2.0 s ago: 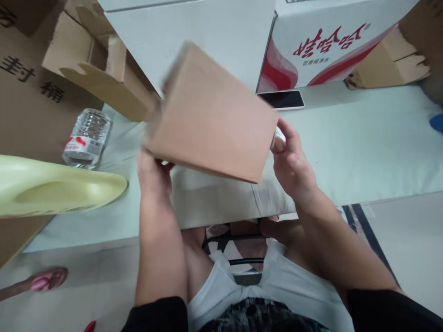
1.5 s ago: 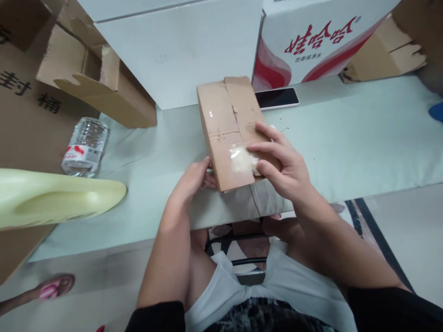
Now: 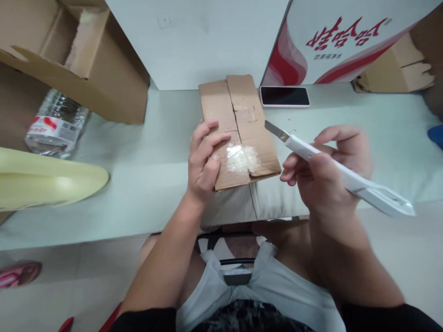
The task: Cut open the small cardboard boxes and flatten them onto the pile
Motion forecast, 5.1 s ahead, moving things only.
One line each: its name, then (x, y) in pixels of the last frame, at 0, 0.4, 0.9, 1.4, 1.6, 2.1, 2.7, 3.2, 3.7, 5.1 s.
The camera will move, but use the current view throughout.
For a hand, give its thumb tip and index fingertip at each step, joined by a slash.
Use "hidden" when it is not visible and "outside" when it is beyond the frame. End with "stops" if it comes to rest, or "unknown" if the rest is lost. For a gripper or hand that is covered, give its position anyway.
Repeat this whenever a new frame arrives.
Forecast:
small brown cardboard box: (237, 131) (236, 130) (236, 132) (237, 131) (237, 131) (242, 131) (205, 116) (229, 194) (231, 198) (215, 158)
white utility knife: (339, 171) (321, 177) (312, 182) (319, 182) (327, 181) (380, 175) (279, 158) hidden hidden hidden
left hand: (219, 158)/(230, 139) (217, 159)/(229, 139) (217, 158)/(227, 140) (217, 158)/(228, 140) (217, 158)/(228, 139) (241, 192)/(232, 134) (160, 135)/(163, 129) unknown
right hand: (318, 151)/(314, 148) (293, 165)/(282, 158) (274, 165)/(272, 168) (286, 167)/(276, 170) (295, 171)/(282, 173) (369, 160)/(345, 168) (277, 162)/(272, 149) (293, 173)/(264, 159) (288, 158)/(263, 141) (269, 151)/(269, 125)

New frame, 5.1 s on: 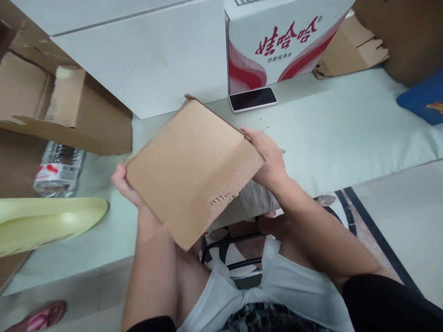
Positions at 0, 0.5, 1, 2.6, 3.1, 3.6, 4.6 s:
small brown cardboard box: (192, 171) (184, 160) (201, 166) outside outside (357, 44) (345, 56)
small brown cardboard box: (66, 109) (66, 109) (66, 109) (66, 109) (66, 109) (66, 109) (31, 122)
left hand: (119, 164)/(129, 176) (115, 168)/(133, 176) (131, 165)/(152, 168) (111, 160)/(145, 149) (152, 149)/(172, 150) (175, 146)/(188, 149) (77, 170)/(116, 186)
right hand: (240, 154)/(236, 131) (249, 150)/(243, 151) (203, 196)/(202, 194) outside (423, 7)/(391, 18) (342, 61)/(350, 55) (42, 150)/(69, 151)

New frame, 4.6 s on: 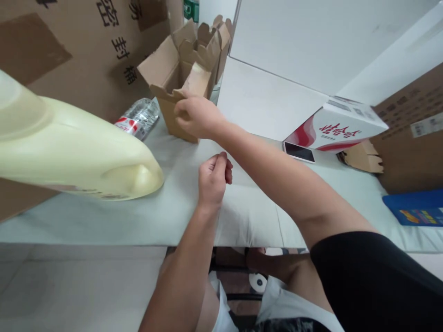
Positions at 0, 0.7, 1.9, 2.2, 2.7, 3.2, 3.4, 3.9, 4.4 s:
small brown cardboard box: (180, 90) (288, 212) (293, 212) (291, 203) (291, 195) (286, 202) (289, 203) (285, 166) (303, 163)
left hand: (227, 147)/(227, 170) (271, 184)/(254, 151) (269, 166)/(259, 176) (265, 166)/(259, 171) (271, 163)/(257, 175) (277, 167)/(267, 160) (272, 168)/(265, 169) (238, 146)/(242, 147) (271, 172)/(264, 193)
right hand: (178, 113)/(183, 122) (344, 296)/(347, 313) (332, 272)/(362, 255) (336, 250)/(378, 234) (341, 232)/(343, 220) (329, 253)/(312, 224) (330, 248)/(325, 218) (320, 230)/(335, 197) (331, 201)/(324, 186)

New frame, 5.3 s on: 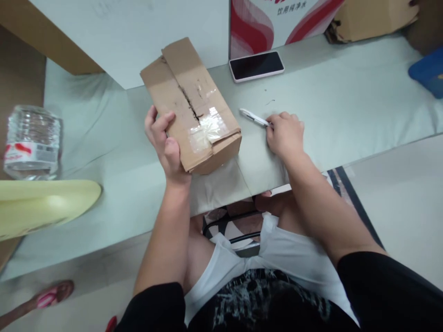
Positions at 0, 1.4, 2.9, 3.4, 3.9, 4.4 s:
small brown cardboard box: (194, 109) (205, 115) (221, 176) (229, 171) (228, 167) (232, 173)
white utility knife: (259, 120) (314, 169) hidden hidden hidden hidden
left hand: (168, 143)/(173, 119) (184, 151)/(192, 120) unknown
right hand: (270, 129)/(266, 125) (275, 158)/(267, 163) (294, 126)/(259, 143) (295, 121)/(269, 112) (294, 122)/(283, 101) (295, 119)/(292, 103)

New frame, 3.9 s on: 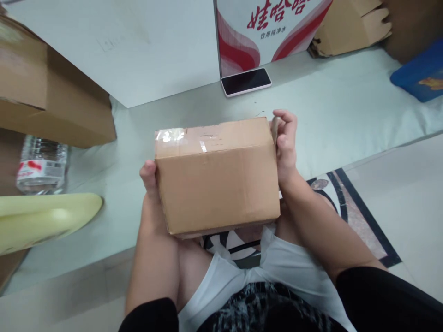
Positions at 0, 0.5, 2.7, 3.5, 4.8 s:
small brown cardboard box: (218, 177) (223, 182) (187, 163) hidden (353, 24)
left hand: (147, 160)/(179, 140) (165, 163)/(186, 144) (85, 158)/(131, 143) (109, 145)/(141, 131) (154, 154)/(162, 154)
right hand: (277, 134)/(268, 113) (279, 130)/(277, 115) (255, 139)/(258, 127) unknown

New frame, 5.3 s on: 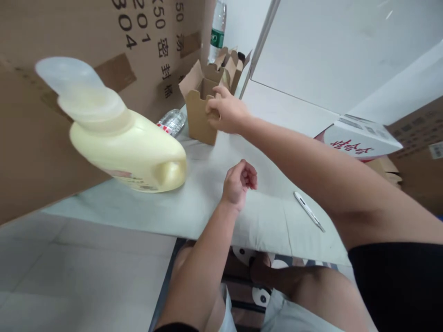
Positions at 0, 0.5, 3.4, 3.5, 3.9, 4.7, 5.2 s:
small brown cardboard box: (203, 106) (253, 164) hidden hidden (275, 147) (286, 180) (290, 183)
white utility knife: (309, 211) (309, 211) (309, 211) (309, 211) (309, 211) (309, 211) (339, 195)
left hand: (250, 157)/(251, 175) (199, 154)/(205, 160) unknown
right hand: (214, 122)/(211, 118) (300, 199)/(293, 206) unknown

